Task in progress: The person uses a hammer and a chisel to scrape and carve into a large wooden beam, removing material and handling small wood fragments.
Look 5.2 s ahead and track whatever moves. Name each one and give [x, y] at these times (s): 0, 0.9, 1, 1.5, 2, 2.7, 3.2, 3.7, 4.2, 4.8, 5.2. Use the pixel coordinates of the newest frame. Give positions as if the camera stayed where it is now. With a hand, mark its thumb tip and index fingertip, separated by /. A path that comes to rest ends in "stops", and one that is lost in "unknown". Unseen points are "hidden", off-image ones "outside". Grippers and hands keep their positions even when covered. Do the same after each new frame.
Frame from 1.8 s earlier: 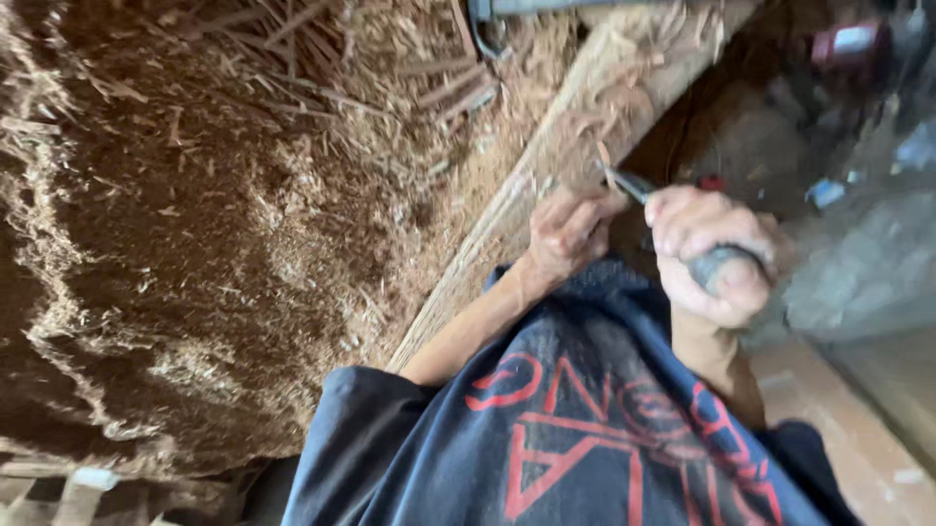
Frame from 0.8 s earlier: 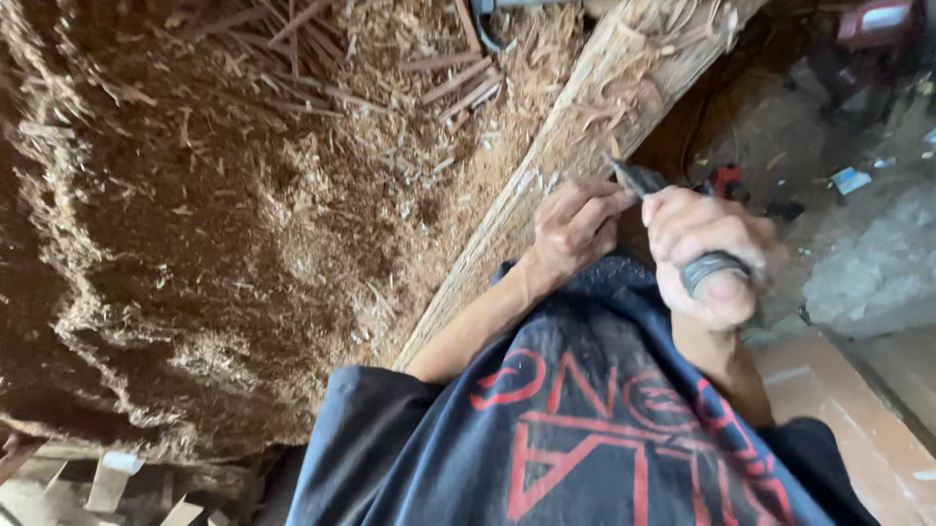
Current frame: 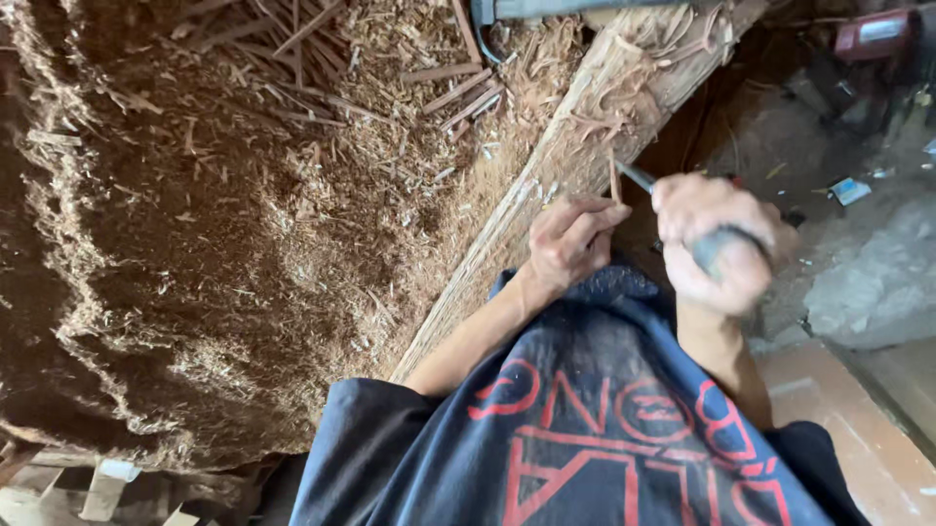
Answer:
steel chisel with grey wrapped handle: [676, 207] [661, 121] [668, 117] [649, 110] [629, 122] [644, 138] [665, 171] [697, 185] [726, 207] [733, 204] [700, 168]
small reddish wooden peg: [614, 178] outside hidden hidden hidden hidden hidden hidden hidden hidden hidden
small reddish wooden peg: hidden hidden hidden hidden [533, 126] [579, 146] [599, 147] [612, 150] [610, 152] [612, 145] [608, 156]
left hand: [603, 212]/[622, 204] outside outside [471, 100]/[399, 41] [497, 116]/[482, 103] [586, 174]/[573, 171] [603, 182]/[613, 170] [607, 180]/[623, 179] [612, 180]/[619, 176] [609, 176]/[617, 172] [602, 184]/[609, 182]
right hand: [715, 242]/[697, 228] [731, 111]/[690, 108] [749, 98]/[701, 99] [696, 85]/[655, 90] [700, 63]/[643, 79] [719, 119]/[679, 113] [769, 190]/[708, 190] [791, 205]/[724, 200] [827, 276]/[762, 251] [851, 283]/[776, 259] [836, 169]/[747, 169]

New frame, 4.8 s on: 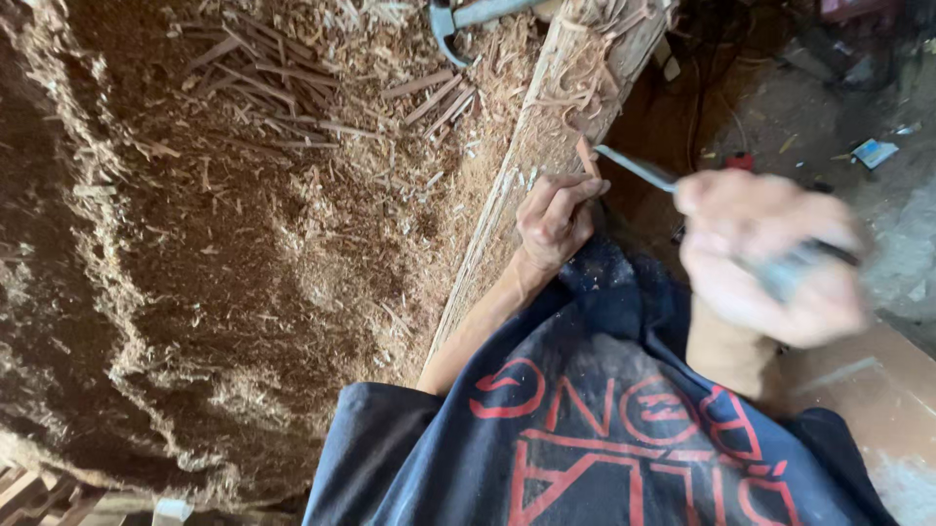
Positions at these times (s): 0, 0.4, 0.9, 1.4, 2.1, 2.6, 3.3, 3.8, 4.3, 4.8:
steel chisel with grey wrapped handle: [698, 202] [671, 171] [631, 199] [680, 208] [651, 203] [671, 172] [629, 209] [672, 185] [628, 229] [609, 196]
small reddish wooden peg: [588, 159] [585, 169] [590, 170] [590, 171] [584, 174] [589, 185] [592, 184] [583, 182] [575, 196] [584, 184]
left hand: [590, 188]/[595, 184] [583, 197]/[588, 194] [590, 197]/[600, 190] [600, 192]/[597, 190] [591, 196]/[594, 194] [599, 208]/[590, 209] [592, 202]/[594, 202] [587, 217]/[594, 209] [557, 216]/[570, 203] [578, 212]/[590, 203]
right hand: [822, 267]/[748, 251] [801, 157]/[716, 167] [693, 240]/[654, 222] [803, 262]/[729, 248] [751, 241]/[694, 227] [791, 166]/[718, 162] [686, 258]/[648, 242] [749, 223]/[706, 206] [693, 283]/[655, 259] [654, 242]/[626, 223]

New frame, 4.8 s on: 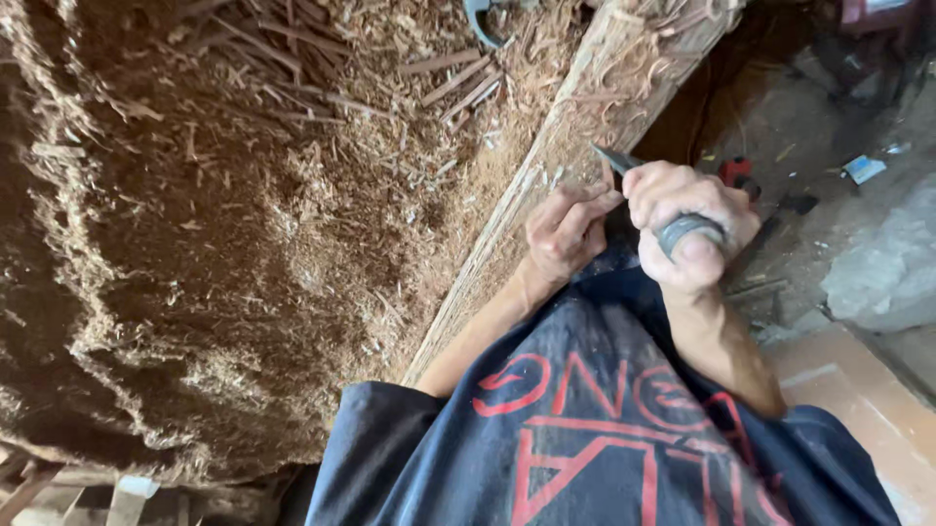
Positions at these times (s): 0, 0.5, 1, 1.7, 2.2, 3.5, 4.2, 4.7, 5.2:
steel chisel with grey wrapped handle: [646, 190] [680, 164] [691, 225] [681, 224] [692, 226] [665, 193] [692, 214] [677, 225] [654, 180]
left hand: [597, 203]/[614, 194] [626, 205]/[613, 196] [609, 203]/[622, 195] [608, 209]/[622, 199] [607, 205]/[618, 196] [609, 219]/[628, 200] [629, 201]/[627, 190] [604, 220]/[618, 198] [610, 217]/[629, 196]
right hand: [695, 242]/[659, 218] [750, 184]/[709, 171] [781, 286]/[734, 257] [780, 289]/[718, 254] [783, 295]/[735, 259] [710, 250]/[681, 226] [773, 267]/[722, 246] [740, 317]/[690, 275] [697, 230]/[663, 206]

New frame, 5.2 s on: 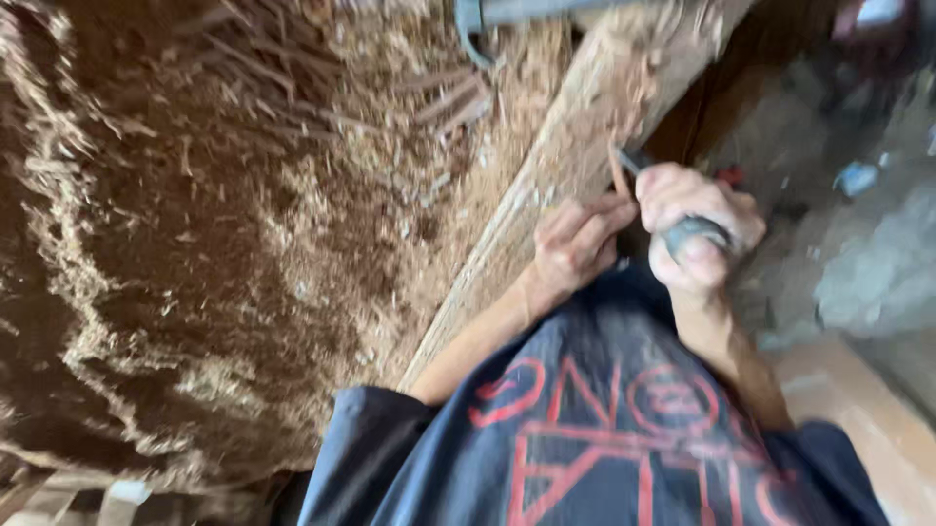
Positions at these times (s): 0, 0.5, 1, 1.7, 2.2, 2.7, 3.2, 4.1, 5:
steel chisel with grey wrapped handle: [660, 191] [672, 223] [664, 198] [633, 185] [617, 154] [620, 167] [592, 182] [558, 203] [593, 231]
small reddish wooden peg: [619, 172] [612, 180] [620, 184] [412, 151] hidden hidden hidden hidden hidden
thin dark wooden stick: hidden hidden hidden hidden hidden hidden [448, 166] [476, 141] hidden
left hand: [613, 223]/[633, 204] [604, 234]/[623, 214] [613, 228]/[634, 219] [448, 179]/[442, 183] [464, 54]/[457, 44] [462, 123]/[417, 88] [404, 169]/[372, 140] [448, 141]/[439, 130] [421, 124]/[434, 114]
right hand: [703, 245]/[668, 217] [741, 291]/[699, 266] [712, 239]/[673, 218] [688, 188]/[658, 175] [663, 116]/[628, 114] [665, 123]/[628, 122] [632, 155]/[604, 150] [577, 187]/[549, 156] [615, 245]/[585, 201]

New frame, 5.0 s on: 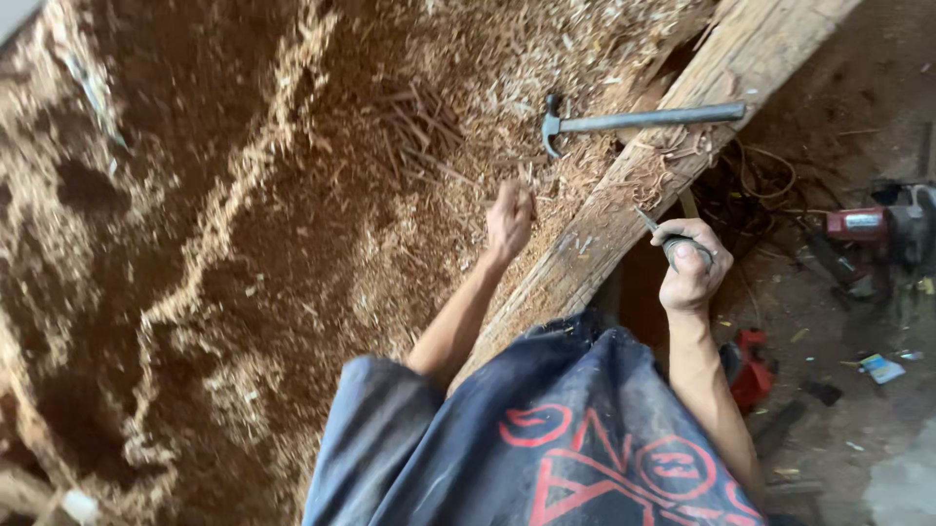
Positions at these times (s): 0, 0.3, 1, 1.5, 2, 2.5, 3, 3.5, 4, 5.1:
steel chisel with grey wrapped handle: [667, 238] [701, 235] [724, 254] [749, 281] [731, 298] [782, 319] [727, 291] [726, 290] [736, 308] [759, 318]
small reddish wooden peg: hidden hidden [642, 233] [669, 272] [665, 278] [662, 274] [662, 282] [661, 271] [666, 276] [668, 267]
left hand: [517, 193]/[527, 191] [583, 269]/[580, 248] [636, 255]/[640, 231] [659, 294]/[658, 285] [672, 305]/[666, 296] [672, 295]/[666, 284] [670, 310]/[666, 301] [666, 306]/[667, 296] [665, 304]/[673, 292] [672, 291]/[673, 280]
right hand: [687, 242]/[661, 221] [717, 239]/[686, 223] [742, 261]/[710, 252] [800, 286]/[769, 277] [810, 327]/[764, 320] [882, 387]/[822, 360] [821, 303]/[763, 307] [828, 315]/[764, 317] [810, 353]/[765, 343] [862, 377]/[809, 361]

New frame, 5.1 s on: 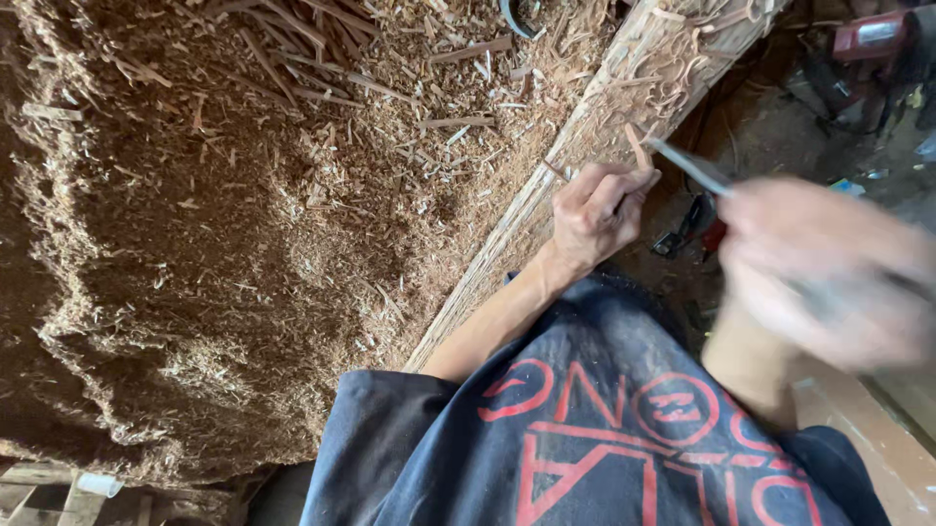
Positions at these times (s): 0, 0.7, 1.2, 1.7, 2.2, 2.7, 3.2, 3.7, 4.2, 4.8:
steel chisel with grey wrapped handle: [753, 219] [767, 229] [712, 176] [704, 166] [702, 151] [686, 198] [699, 217] [708, 228] [704, 214] [713, 179]
small reddish wooden peg: [639, 150] [633, 157] [632, 168] [628, 168] [627, 171] [638, 172] [642, 177] [635, 171] [644, 187] [647, 179]
left hand: [645, 181]/[646, 171] [638, 188]/[641, 178] [636, 200]/[637, 191] [632, 203]/[630, 201] [635, 206]/[631, 200] [639, 205]/[642, 199] [642, 213]/[653, 204] [626, 214]/[646, 200] [627, 214]/[649, 200] [657, 221]/[657, 209]
right hand: [877, 298]/[810, 272] [857, 297]/[800, 277] [865, 195]/[775, 198] [837, 167]/[758, 170] [819, 131]/[748, 141] [720, 228]/[699, 223] [759, 257]/[716, 242] [768, 264]/[730, 258] [742, 252]/[707, 236] [787, 190]/[740, 176]

